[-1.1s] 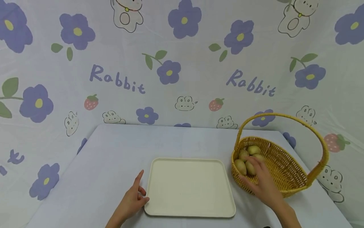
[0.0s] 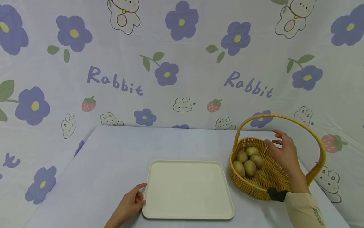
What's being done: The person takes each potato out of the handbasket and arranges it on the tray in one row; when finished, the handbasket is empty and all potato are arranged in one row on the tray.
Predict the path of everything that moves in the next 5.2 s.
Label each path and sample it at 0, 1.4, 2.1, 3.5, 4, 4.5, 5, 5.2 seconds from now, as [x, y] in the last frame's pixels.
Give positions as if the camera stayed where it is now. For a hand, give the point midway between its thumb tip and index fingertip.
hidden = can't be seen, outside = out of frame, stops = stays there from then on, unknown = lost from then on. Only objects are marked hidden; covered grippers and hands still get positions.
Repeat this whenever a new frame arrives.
pale yellow potato: [252, 151] [251, 152] [252, 152] [184, 161] [159, 167] [154, 165] stops
right hand: [265, 133] [245, 146] [247, 145] [185, 156] [162, 162] [160, 159] [192, 142] [212, 138]

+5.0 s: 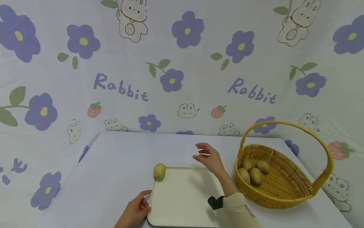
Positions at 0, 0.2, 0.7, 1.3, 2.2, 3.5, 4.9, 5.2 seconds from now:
small brown potato: [263, 166] [263, 166] [263, 166] [263, 166] [261, 166] [191, 165] [173, 171] [173, 171]
right hand: [197, 147] [217, 143] [256, 138] [265, 140] [256, 160] [190, 161] [209, 153] [246, 145]

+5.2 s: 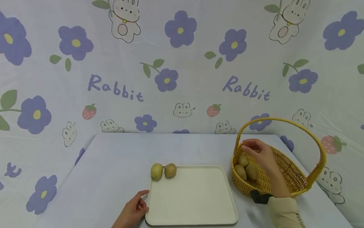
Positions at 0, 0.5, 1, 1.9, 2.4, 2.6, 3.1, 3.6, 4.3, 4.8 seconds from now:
spotted brown potato: [243, 161] [243, 161] [243, 161] [246, 154] [231, 149] [215, 154] [187, 170] [184, 171] stops
right hand: [241, 142] [260, 138] [239, 153] [241, 149] [228, 146] [214, 150] [188, 164] [184, 165] [193, 159] [220, 150]

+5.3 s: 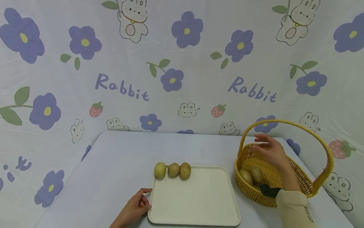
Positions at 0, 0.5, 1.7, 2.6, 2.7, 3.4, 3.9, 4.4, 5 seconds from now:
tan oval potato: [257, 175] [257, 175] [256, 170] [256, 155] [251, 152] [201, 171] [198, 172] [199, 172] [201, 172]
right hand: [250, 139] [256, 145] [248, 162] [248, 150] [245, 147] [200, 165] [198, 165] [199, 162] [246, 140]

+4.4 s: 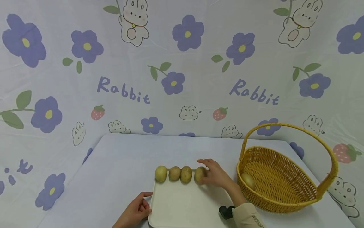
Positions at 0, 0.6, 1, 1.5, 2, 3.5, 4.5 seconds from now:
yellowish oval potato: [248, 181] [248, 181] [248, 181] [248, 181] [247, 179] [244, 151] [218, 175]
right hand: [200, 165] [248, 144] [255, 144] [244, 162] [242, 172] [240, 148] [217, 170]

